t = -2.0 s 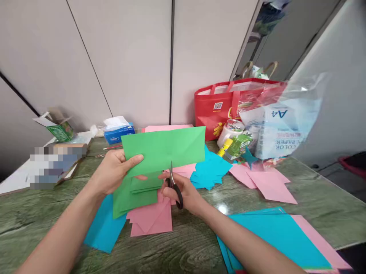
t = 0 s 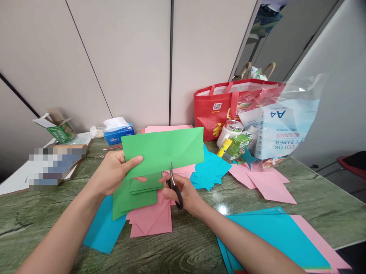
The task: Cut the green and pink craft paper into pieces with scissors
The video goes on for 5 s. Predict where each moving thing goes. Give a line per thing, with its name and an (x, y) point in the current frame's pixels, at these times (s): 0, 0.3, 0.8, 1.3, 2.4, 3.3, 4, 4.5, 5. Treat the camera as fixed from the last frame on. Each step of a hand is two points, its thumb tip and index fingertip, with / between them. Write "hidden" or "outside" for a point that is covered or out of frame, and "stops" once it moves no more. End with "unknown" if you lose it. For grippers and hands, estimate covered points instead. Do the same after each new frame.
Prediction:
black-handled scissors: (174, 188) (175, 187) (175, 187) (176, 186) (177, 184) (178, 184) (168, 194) (182, 187) (185, 176)
green paper with diagonal crease: (162, 151) (163, 151) (166, 155) (166, 154) (153, 158) (152, 158) (146, 170) (150, 158) (145, 151)
left hand: (147, 157)/(150, 155) (148, 157)/(151, 155) (149, 161)/(152, 158) (150, 161)/(154, 157) (151, 163)/(154, 160) (151, 163)/(155, 156) (135, 160)/(137, 163) (136, 144)/(137, 143) (143, 153)/(136, 155)
right hand: (162, 191)/(161, 184) (161, 190)/(162, 185) (162, 191)/(165, 181) (163, 188)/(167, 182) (164, 189)/(169, 181) (165, 186)/(166, 184) (156, 207)/(162, 196) (167, 182)/(171, 175) (174, 173)/(176, 170)

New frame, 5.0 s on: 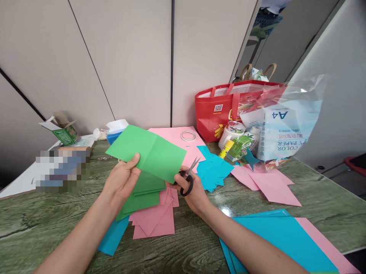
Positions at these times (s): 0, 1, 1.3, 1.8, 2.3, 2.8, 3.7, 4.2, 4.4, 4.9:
black-handled scissors: (188, 177) (197, 167) (174, 193) (177, 192) (177, 190) stops
green paper with diagonal crease: (148, 153) (135, 141) (154, 144) (165, 156) (165, 155) (165, 155) (167, 157) (168, 157) (168, 158) (171, 160)
left hand: (145, 154)/(139, 156) (120, 155)/(120, 151) (140, 156)/(138, 154) (152, 162)/(152, 159) (151, 163)/(153, 157) (152, 163)/(153, 159) (154, 165)/(154, 162) (154, 165)/(155, 160) (154, 166)/(156, 162) (156, 168)/(159, 164)
right hand: (177, 174)/(178, 171) (186, 164)/(189, 162) (161, 207)/(161, 187) (163, 200)/(160, 184) (164, 197)/(162, 185) (163, 195)/(164, 188) (164, 195)/(165, 186) (164, 192)/(167, 188) (164, 192)/(167, 187) (163, 194)/(173, 191)

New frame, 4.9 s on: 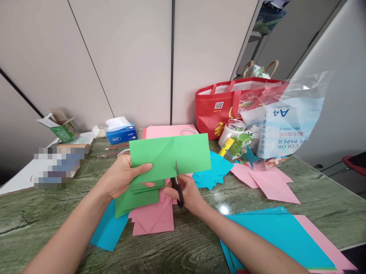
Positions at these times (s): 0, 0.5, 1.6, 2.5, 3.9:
green paper with diagonal crease: (170, 158) (168, 158) (166, 157) (161, 158) (163, 160)
right hand: (162, 191)/(172, 188) (164, 189)/(167, 184) (165, 188)/(172, 181) (165, 187)/(173, 183) (168, 185)/(173, 184)

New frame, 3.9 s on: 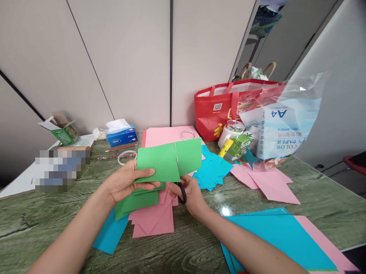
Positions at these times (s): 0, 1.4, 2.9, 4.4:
right hand: (167, 186)/(173, 185) (168, 186)/(174, 184) (172, 186)/(175, 176) (169, 180)/(173, 177)

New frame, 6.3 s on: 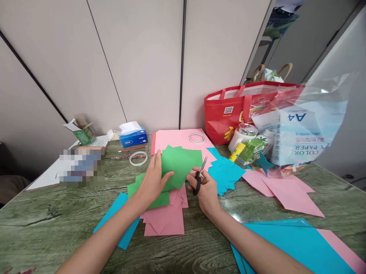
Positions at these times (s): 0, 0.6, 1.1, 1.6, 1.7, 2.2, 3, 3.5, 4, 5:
black-handled scissors: (200, 177) (202, 177) (200, 177) (198, 178) (199, 176) (210, 177) (208, 174) stops
folded green paper strip: (175, 169) (182, 171) (181, 173) (167, 161) (166, 158) (177, 183) (181, 160) (178, 157) stops
black smartphone: (82, 167) (82, 167) (82, 167) (82, 167) (82, 167) (82, 167) (82, 167) (82, 167) (81, 164) (115, 143)
left hand: (173, 171)/(165, 150) (181, 195)/(173, 156) (187, 210)/(177, 160) (165, 159)/(165, 155) (163, 158)/(164, 157) (168, 174)/(173, 178) (165, 163)/(168, 156) (172, 173)/(172, 170) (108, 151)/(95, 145) (122, 152)/(100, 133)
right hand: (187, 175)/(193, 170) (188, 175)/(195, 170) (186, 177)/(191, 173) (185, 178)/(193, 181) (188, 173)/(196, 179) (201, 165)/(198, 164) (196, 169)/(201, 166) (196, 169)/(199, 166) stops

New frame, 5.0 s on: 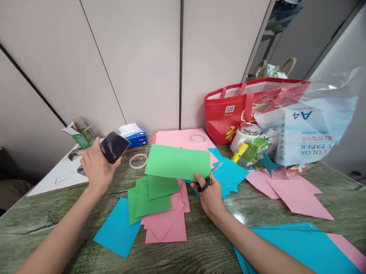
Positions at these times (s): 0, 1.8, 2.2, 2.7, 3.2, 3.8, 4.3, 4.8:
black-handled scissors: (208, 179) (207, 180) (206, 180) (210, 175) (203, 179) (193, 185) (184, 199) (188, 200)
folded green paper strip: (178, 163) (177, 163) (169, 167) (169, 170) (174, 176) (143, 163) (156, 162) (164, 166)
black smartphone: (113, 148) (68, 180) (74, 178) stops
left hand: (121, 156)/(98, 138) (125, 162)/(116, 157) (173, 177)/(174, 182) (157, 172)/(153, 161) (171, 180)/(173, 176) (157, 167)/(158, 174) (164, 169)/(168, 172) (170, 178)/(173, 186)
right hand: (196, 174)/(199, 171) (196, 174)/(200, 171) (193, 175)/(195, 171) (197, 171)/(199, 165) (190, 177)/(191, 169) (182, 191)/(180, 179) (176, 212)/(172, 199) (178, 206)/(177, 198)

